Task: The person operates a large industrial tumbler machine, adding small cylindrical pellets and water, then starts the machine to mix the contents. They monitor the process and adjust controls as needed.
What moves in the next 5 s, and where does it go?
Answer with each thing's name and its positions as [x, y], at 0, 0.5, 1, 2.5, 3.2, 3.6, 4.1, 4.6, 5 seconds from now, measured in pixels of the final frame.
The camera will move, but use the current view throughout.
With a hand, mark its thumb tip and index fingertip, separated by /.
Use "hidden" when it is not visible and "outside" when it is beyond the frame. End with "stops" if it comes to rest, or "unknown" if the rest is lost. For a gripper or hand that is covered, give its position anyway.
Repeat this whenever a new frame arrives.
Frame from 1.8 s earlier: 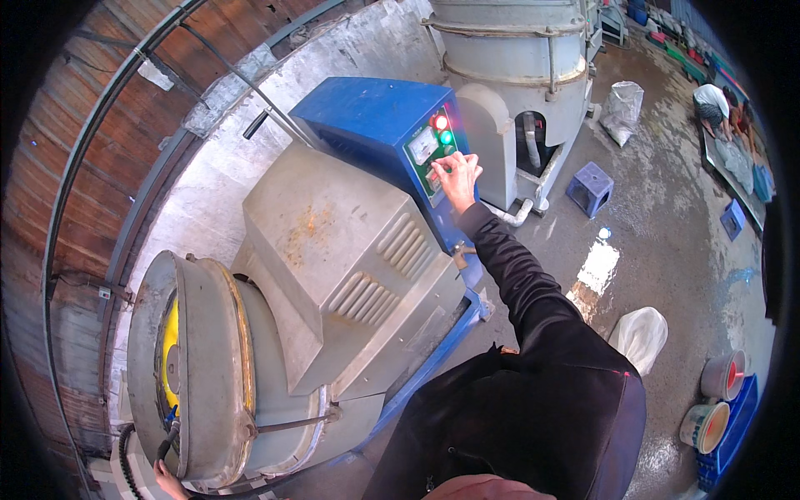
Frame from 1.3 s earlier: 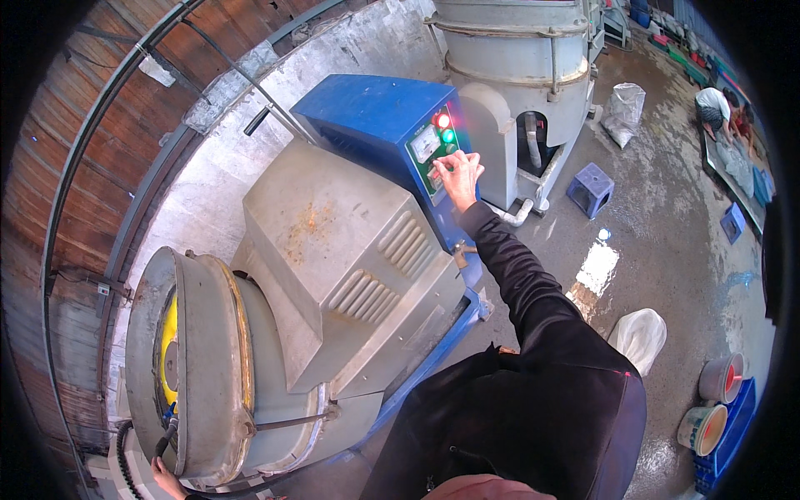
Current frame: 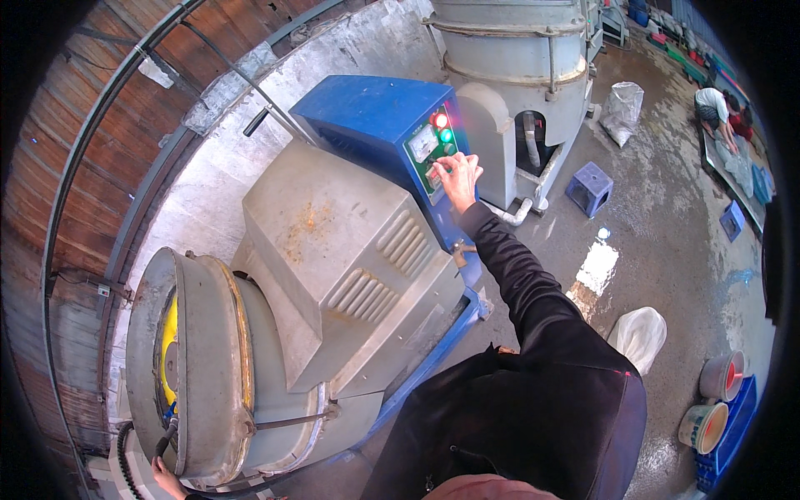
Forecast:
black water hose with blue valve: [161, 446] [161, 445] [162, 446] [165, 449] [165, 455] [169, 453] [188, 474] [161, 497] [154, 493]
left hand: [155, 456]/[153, 455] [155, 456]/[152, 455] [156, 456]/[152, 456] [165, 459]/[160, 460] [171, 463]/[165, 464] [171, 465]/[164, 462] [207, 492]/[188, 487] outside outside
right hand: [436, 166]/[440, 163] [435, 166]/[440, 161] [436, 166]/[439, 163] [516, 169]/[515, 161] [172, 358]/[148, 355] [168, 438]/[161, 443] [175, 441]/[171, 443] [144, 391]/[130, 388] [156, 349]/[143, 337]

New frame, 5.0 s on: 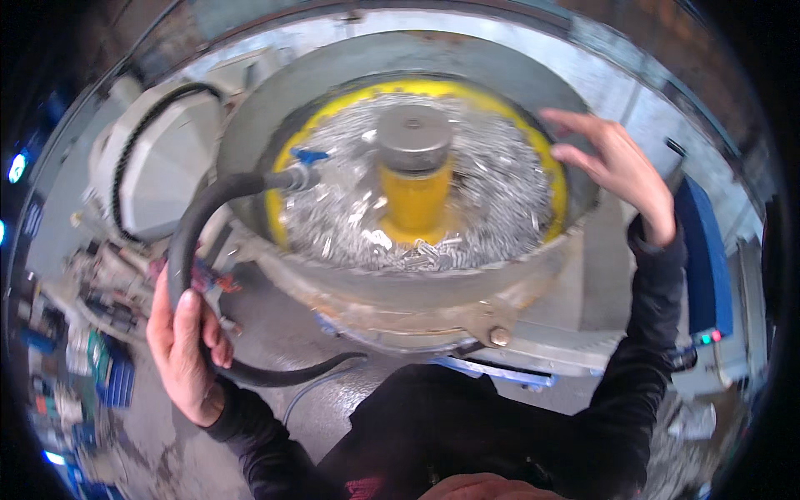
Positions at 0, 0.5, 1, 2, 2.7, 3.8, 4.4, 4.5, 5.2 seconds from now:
black water hose with blue valve: [191, 222] [192, 189] [249, 190] [249, 190] [250, 189] [252, 193] [251, 196] [250, 197] [293, 319]
left hand: [185, 288]/[184, 255] [203, 243]/[176, 201] [263, 207]/[242, 176] [260, 213]/[245, 175] [259, 215]/[243, 176] [259, 211]/[245, 184] [258, 218]/[243, 187] [259, 218]/[243, 187] [258, 198]/[244, 187]
right hand: [561, 151]/[550, 112] [575, 127]/[569, 108] [561, 133]/[547, 127] [543, 167]/[538, 155] [540, 169]/[537, 158] [543, 168]/[539, 156] [542, 174]/[538, 161] [542, 174]/[538, 161] [564, 162]/[555, 152]

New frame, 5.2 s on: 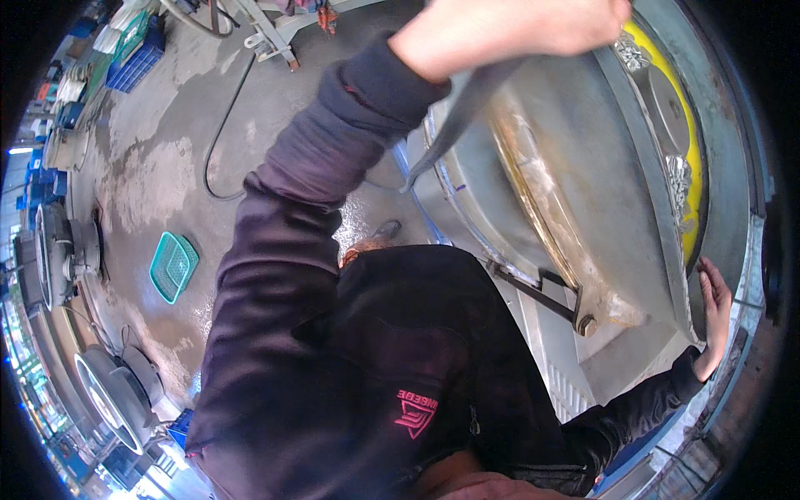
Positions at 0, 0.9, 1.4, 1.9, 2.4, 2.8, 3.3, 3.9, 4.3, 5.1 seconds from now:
black water hose with blue valve: [469, 102] outside outside outside outside outside outside outside outside outside
left hand: outside [631, 56]/[616, 8] [608, 7]/outside outside [657, 95]/[669, 75] [667, 129]/[683, 114] [606, 15]/outside [615, 17]/outside [614, 22]/outside outside
right hand: [704, 277]/[704, 261] [713, 281]/[713, 267] [701, 274]/[703, 265] [729, 263]/[731, 251] [732, 228]/[724, 221] [711, 216]/[712, 215] [697, 275]/[701, 252] [691, 263]/[691, 248] [694, 258]/[693, 240] [695, 265]/[697, 258]

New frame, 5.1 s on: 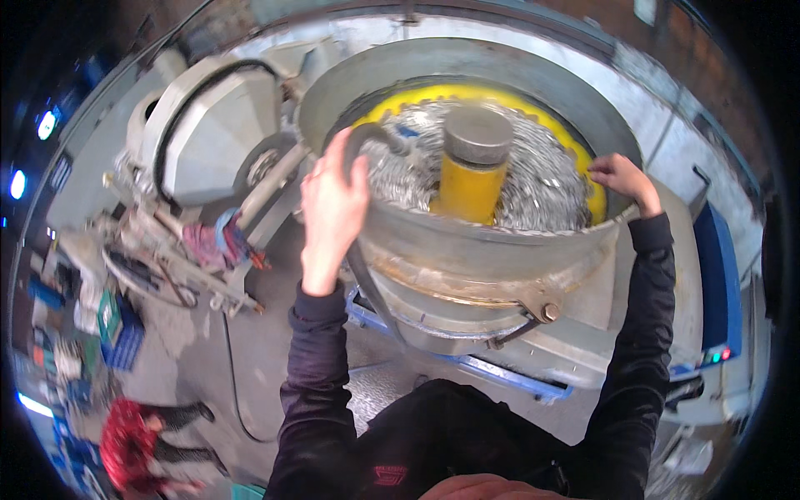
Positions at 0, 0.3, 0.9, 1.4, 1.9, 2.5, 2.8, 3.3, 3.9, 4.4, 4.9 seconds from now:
black water hose with blue valve: [355, 140] [351, 141] [348, 140] [410, 139] hidden hidden hidden hidden hidden hidden [435, 142]
left hand: [360, 159]/[344, 129] [351, 162]/[339, 136] [343, 160]/[333, 132] [388, 152]/[378, 129] [554, 223]/[550, 198] [543, 218]/[537, 191] [478, 184]/[468, 159] [406, 164]/[392, 140] [422, 166]/[404, 139] [369, 153]/[351, 129] [373, 180]/[370, 131]
right hand: [594, 177]/[592, 170] [592, 164]/[591, 151] [599, 137]/[594, 134] [575, 148]/[578, 146] [572, 135]/[571, 123] [569, 137]/[567, 130] [569, 136]/[567, 128] [559, 141]/[561, 134] [561, 139]/[564, 135] [564, 143]/[565, 139] [568, 153]/[572, 149]

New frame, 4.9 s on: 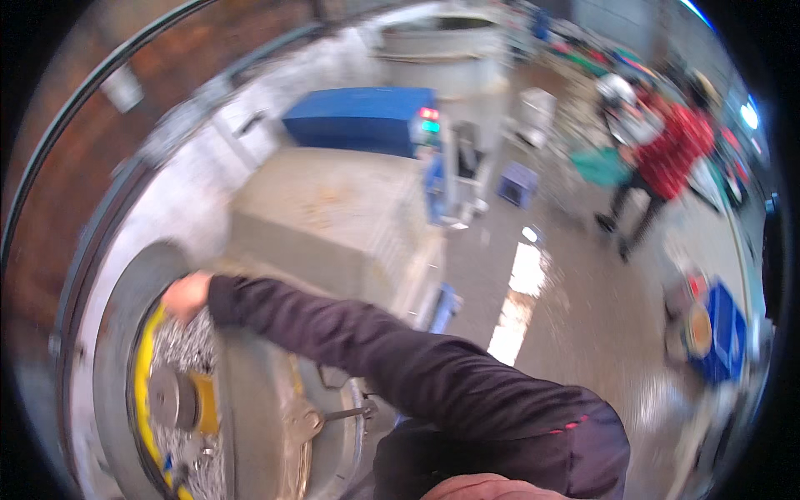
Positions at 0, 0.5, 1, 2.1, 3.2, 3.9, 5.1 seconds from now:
black water hose with blue valve: [169, 492] outside outside stops
right hand: [186, 322]/[185, 313] [201, 314]/[196, 313] stops

